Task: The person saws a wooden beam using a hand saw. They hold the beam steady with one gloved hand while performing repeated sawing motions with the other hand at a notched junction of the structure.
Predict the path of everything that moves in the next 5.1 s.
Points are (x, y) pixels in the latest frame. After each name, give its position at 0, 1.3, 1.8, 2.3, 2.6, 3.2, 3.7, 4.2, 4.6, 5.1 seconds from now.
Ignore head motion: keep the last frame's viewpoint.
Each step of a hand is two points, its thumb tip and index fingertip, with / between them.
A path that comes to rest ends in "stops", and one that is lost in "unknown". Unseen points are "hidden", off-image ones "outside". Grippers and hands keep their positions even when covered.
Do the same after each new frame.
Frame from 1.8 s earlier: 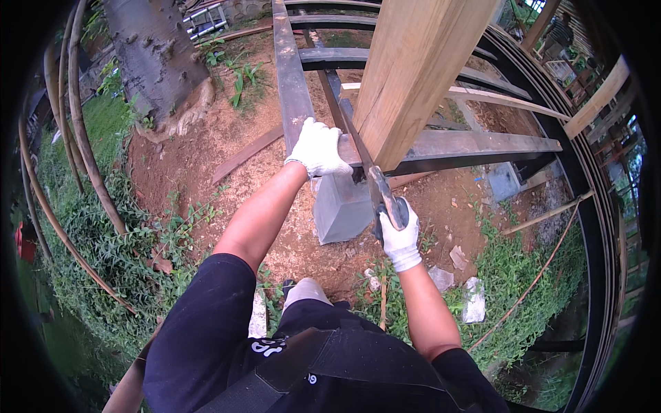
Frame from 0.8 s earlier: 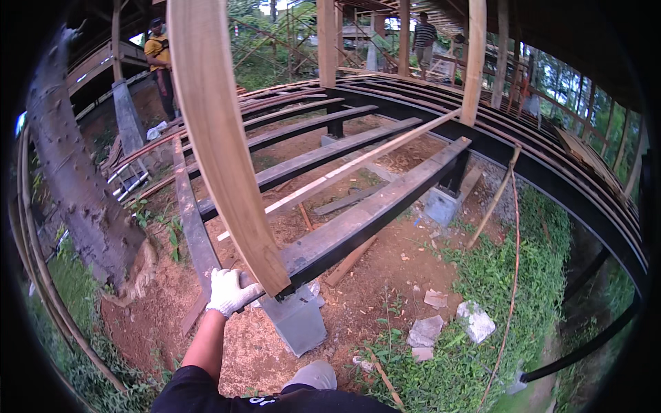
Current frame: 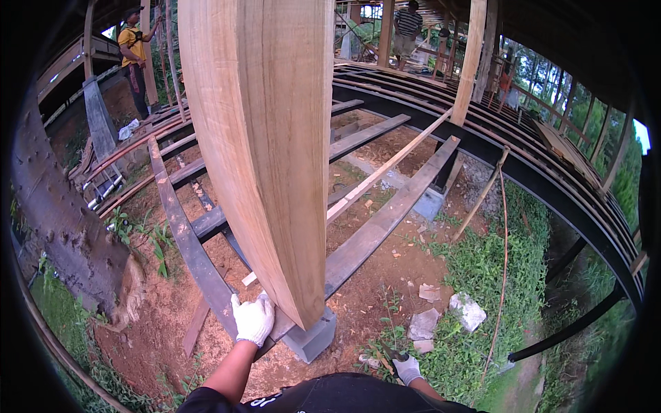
hand saw: (388, 361) hidden (385, 360) (354, 351) (349, 358) (336, 356) (336, 356) (339, 359) (327, 352) (339, 358)
left hand: (265, 302)/(261, 302) (282, 343)/(260, 312) (263, 321)/(260, 309) (263, 308)/(260, 308) stops
right hand: (389, 361)/(399, 359) (423, 392)/(439, 382) (467, 355)/(461, 354) (424, 373)/(415, 378) (393, 400)/(393, 383) (375, 388)/(374, 377) (376, 388)/(376, 380) (376, 391)/(375, 381) (367, 389)/(368, 378) (379, 393)/(378, 384)

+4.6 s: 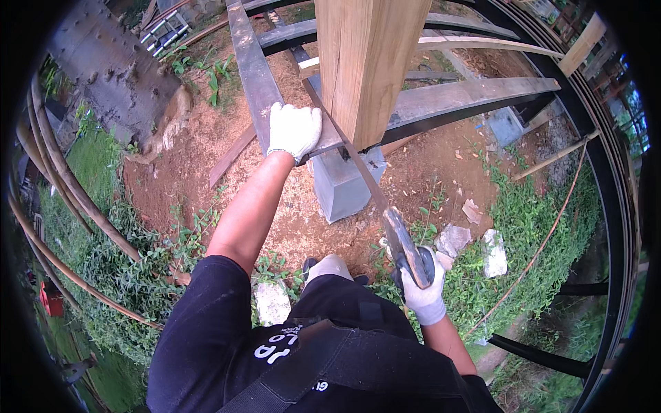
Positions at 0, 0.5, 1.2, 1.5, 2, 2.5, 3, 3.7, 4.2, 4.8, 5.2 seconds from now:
hand saw: (377, 193) (386, 209) (373, 157) (377, 191) (376, 171) (370, 150) (369, 153) (382, 210) (380, 206) (385, 200) (404, 264)
left hand: (319, 114)/(313, 120) (321, 115)/(314, 121) (328, 114)/(321, 119) (323, 116)/(317, 121) (330, 111)/(320, 120) (333, 110)/(323, 121) (329, 113)/(321, 121) (323, 114)/(315, 123) stops
right hand: (397, 265)/(405, 251) (406, 279)/(410, 266) (382, 211)/(390, 203) (395, 254)/(401, 241) (393, 231)/(398, 220) (386, 216)/(393, 206) (379, 209)/(386, 200) (400, 272)/(405, 260) (395, 272)/(401, 256) (397, 267)/(403, 259) (413, 333)/(416, 326)

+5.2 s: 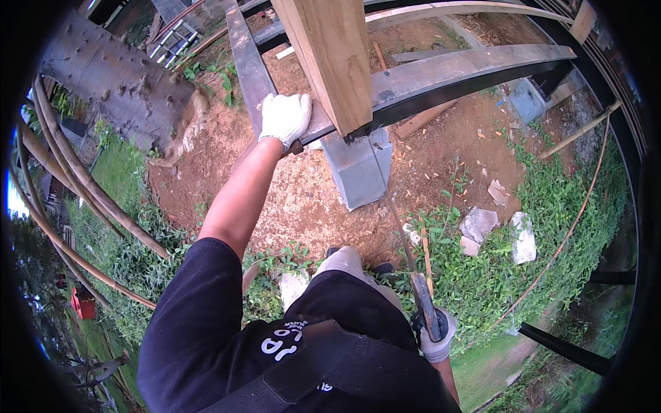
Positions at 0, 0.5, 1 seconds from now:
hand saw: (405, 248) (396, 244) (374, 178)
right hand: (416, 323)/(420, 314) (437, 321)/(436, 303) (390, 244)/(391, 237)

